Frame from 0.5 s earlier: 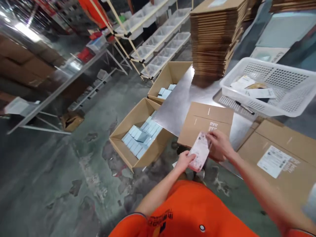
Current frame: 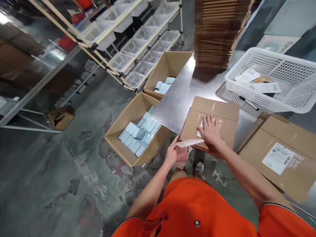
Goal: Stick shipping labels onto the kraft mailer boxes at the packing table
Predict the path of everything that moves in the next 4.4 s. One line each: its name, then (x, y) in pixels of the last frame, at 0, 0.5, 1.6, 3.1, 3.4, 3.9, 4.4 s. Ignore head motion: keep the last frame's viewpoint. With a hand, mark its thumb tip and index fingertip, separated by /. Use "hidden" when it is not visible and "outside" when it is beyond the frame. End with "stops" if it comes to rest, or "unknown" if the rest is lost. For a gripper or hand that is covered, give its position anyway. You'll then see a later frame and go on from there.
strip of shipping labels: (184, 150) (213, 160) (205, 155) (235, 168) (222, 176) (203, 148) (179, 163)
flat kraft mailer box: (211, 125) (222, 134) (284, 161) hidden hidden hidden hidden
white shipping label: (203, 128) (223, 138) (282, 162) hidden hidden hidden hidden
white shipping label: hidden hidden (204, 147) (278, 155) stops
white shipping label: hidden hidden hidden (227, 161) (216, 164) (204, 141) (207, 132)
left hand: (182, 147)/(184, 145) (209, 166)/(207, 170) (201, 155)/(199, 157) (231, 185)/(232, 181) (222, 181)/(218, 165) (201, 148)/(197, 155) (179, 170)/(181, 169)
right hand: (197, 130)/(201, 121) (256, 148)/(252, 148) (210, 138)/(211, 140) (264, 160)/(259, 148) (231, 160)/(232, 163) (211, 131)/(210, 135) (206, 125)/(208, 118)

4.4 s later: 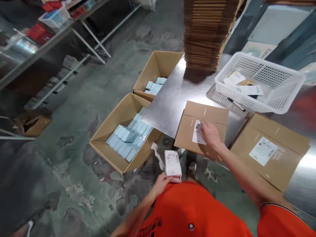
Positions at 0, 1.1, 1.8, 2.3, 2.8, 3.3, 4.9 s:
strip of shipping labels: (173, 165) (218, 177) (195, 172) (191, 168) (181, 142) (207, 153) (177, 161)
flat kraft mailer box: (202, 129) hidden (277, 153) (277, 153) (277, 153) (277, 153) hidden
flat kraft mailer box: hidden (202, 130) (202, 130) (202, 130) (202, 130) hidden (266, 150)
white shipping label: (200, 132) hidden (267, 154) (267, 154) (267, 154) hidden hidden
white shipping label: hidden (218, 170) (197, 167) (198, 132) (198, 132) hidden (266, 153)
white shipping label: hidden hidden hidden hidden (182, 136) (210, 146) (200, 131)
left hand: (173, 173)/(175, 171) (222, 182)/(224, 179) (197, 165)/(193, 158) (187, 172)/(185, 171) (178, 147)/(181, 144) (203, 163)/(203, 164) (180, 168)/(181, 164)

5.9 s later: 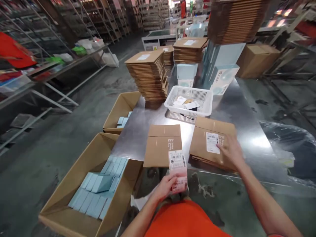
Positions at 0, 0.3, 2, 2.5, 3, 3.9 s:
strip of shipping labels: (178, 170) (182, 179) hidden hidden (170, 179) (143, 158)
flat kraft mailer box: (203, 146) (219, 147) (219, 147) hidden hidden hidden
flat kraft mailer box: (163, 145) (163, 145) (163, 149) (212, 149) (213, 142) (213, 142)
white shipping label: (201, 145) (217, 146) (217, 146) hidden hidden hidden
white shipping label: (177, 162) (181, 170) (163, 151) (211, 149) (211, 145) (211, 145)
white shipping label: hidden hidden hidden hidden (169, 177) (164, 145)
left hand: (179, 177)/(182, 177) (181, 185)/(182, 178) unknown

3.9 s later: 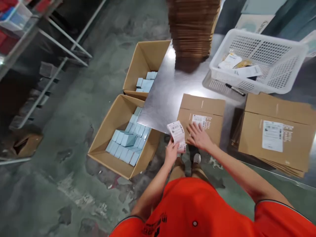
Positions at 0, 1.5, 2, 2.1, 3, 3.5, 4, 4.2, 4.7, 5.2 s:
strip of shipping labels: (177, 136) (204, 157) (175, 151) (175, 140) (228, 146) (270, 147) (256, 173) (219, 169) (193, 150) (177, 137)
flat kraft mailer box: hidden (199, 120) (199, 120) (199, 120) (259, 129) (276, 138) (279, 135) stops
white shipping label: (199, 124) (281, 138) (281, 138) (281, 138) hidden hidden hidden hidden hidden hidden
white shipping label: hidden (203, 153) (196, 126) (197, 125) (264, 135) (286, 145) (288, 141) stops
white shipping label: hidden hidden hidden hidden (220, 137) (270, 128) (237, 155) (209, 159) (196, 129) (197, 127)
left hand: (178, 143)/(179, 139) (202, 148)/(198, 154) (175, 157)/(177, 157) (172, 145)/(174, 143) (225, 152)/(220, 152) (281, 139)/(275, 140) (254, 179)/(242, 168) (221, 166)/(213, 158) (192, 163)/(190, 161) (177, 145)/(178, 142)
right hand: (189, 138)/(188, 128) (206, 148)/(206, 149) (194, 122)/(196, 113) (188, 124)/(192, 115) (299, 146)/(303, 135) (315, 165)/outside (269, 158)/(258, 154) (223, 161)/(220, 163) (198, 126)/(200, 123) (189, 131)/(191, 122)

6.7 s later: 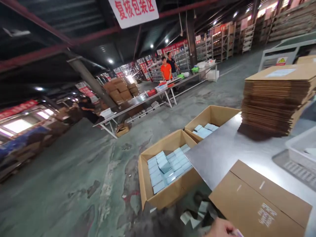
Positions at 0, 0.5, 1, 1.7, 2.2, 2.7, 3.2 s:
strip of shipping labels: (236, 233) outside (217, 199) (221, 206) outside outside (208, 232)
flat kraft mailer box: (260, 204) (260, 204) (260, 204) (292, 224) outside stops
white shipping label: hidden (246, 218) (250, 208) (286, 234) outside stops
white shipping label: hidden hidden (220, 190) (221, 196) outside outside (244, 204)
left hand: outside outside (215, 200)/(218, 199) (220, 216)/(219, 218) outside outside outside

